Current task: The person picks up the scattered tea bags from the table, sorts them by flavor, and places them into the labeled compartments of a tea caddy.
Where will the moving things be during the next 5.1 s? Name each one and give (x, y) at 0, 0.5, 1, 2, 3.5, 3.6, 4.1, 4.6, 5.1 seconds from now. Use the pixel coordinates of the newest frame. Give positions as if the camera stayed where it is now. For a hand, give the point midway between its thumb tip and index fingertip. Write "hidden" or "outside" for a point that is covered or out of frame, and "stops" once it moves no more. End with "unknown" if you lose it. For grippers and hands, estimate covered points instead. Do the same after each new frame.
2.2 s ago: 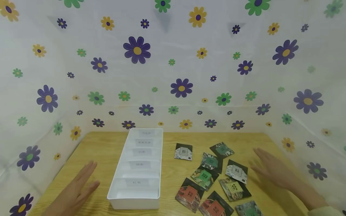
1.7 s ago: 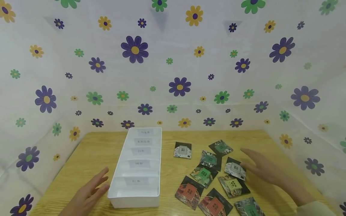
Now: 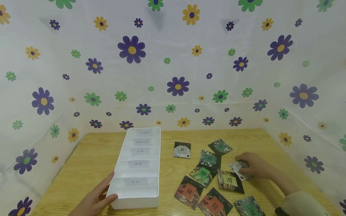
white and black tea bag: (241, 170) (250, 172) (252, 172) (242, 151) (164, 136) (161, 137) (148, 144) (143, 151) (140, 154)
right hand: (235, 164) (240, 165) (242, 163) (238, 138) (171, 126) (168, 127) (155, 135) (149, 144) (147, 149)

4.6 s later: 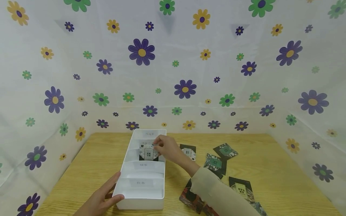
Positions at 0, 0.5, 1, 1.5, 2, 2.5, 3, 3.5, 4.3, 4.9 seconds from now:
right hand: (155, 145) (153, 150) (153, 150) (152, 151) (160, 145) (188, 133) (215, 132) (233, 138) (239, 154) (233, 174)

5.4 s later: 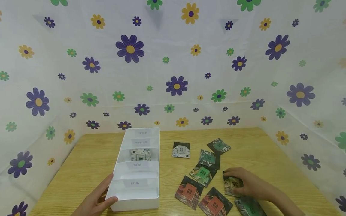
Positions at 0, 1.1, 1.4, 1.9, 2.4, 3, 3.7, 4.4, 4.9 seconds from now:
yellow and black tea bag: (234, 183) (235, 178) (235, 178) (235, 177) (238, 178) (245, 174) (234, 156) (206, 136) (178, 123)
right hand: (224, 181) (230, 172) (233, 169) (231, 168) (227, 171) (234, 161) (230, 142) (208, 126) (183, 115)

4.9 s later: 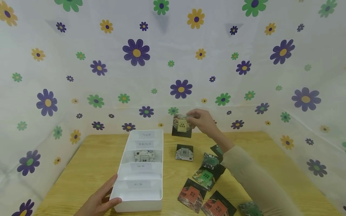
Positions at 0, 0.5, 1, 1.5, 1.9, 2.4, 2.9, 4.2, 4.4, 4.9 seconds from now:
yellow and black tea bag: (182, 125) (162, 124) (151, 127) (149, 135) stops
right hand: (187, 117) (168, 116) (158, 120) (155, 129) (154, 132) (152, 132) (156, 130) (212, 125) (219, 128) (229, 133)

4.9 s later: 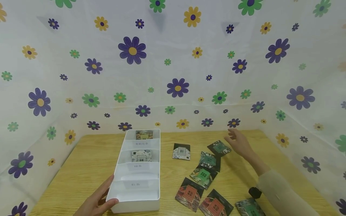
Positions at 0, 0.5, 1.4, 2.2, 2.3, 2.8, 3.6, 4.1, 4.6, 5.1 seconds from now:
dark green and black tea bag: (219, 148) (219, 148) (218, 148) (219, 146) (219, 146) (222, 145) (213, 136) (190, 130) (167, 126) (154, 131)
right hand: (225, 132) (229, 140) (223, 151) (226, 148) (226, 147) (227, 139) (219, 128) (195, 122) (174, 118) (161, 123)

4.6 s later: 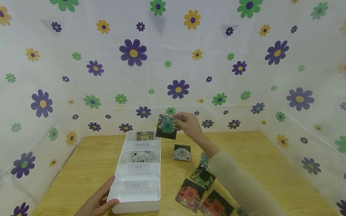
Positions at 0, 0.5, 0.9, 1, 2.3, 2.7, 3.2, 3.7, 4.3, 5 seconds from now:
dark green and black tea bag: (167, 127) (155, 132) (150, 135) (148, 136) (141, 145) stops
right hand: (174, 119) (162, 124) (157, 127) (155, 129) (149, 140) (154, 136) (175, 127) (200, 124) (211, 133) (205, 149)

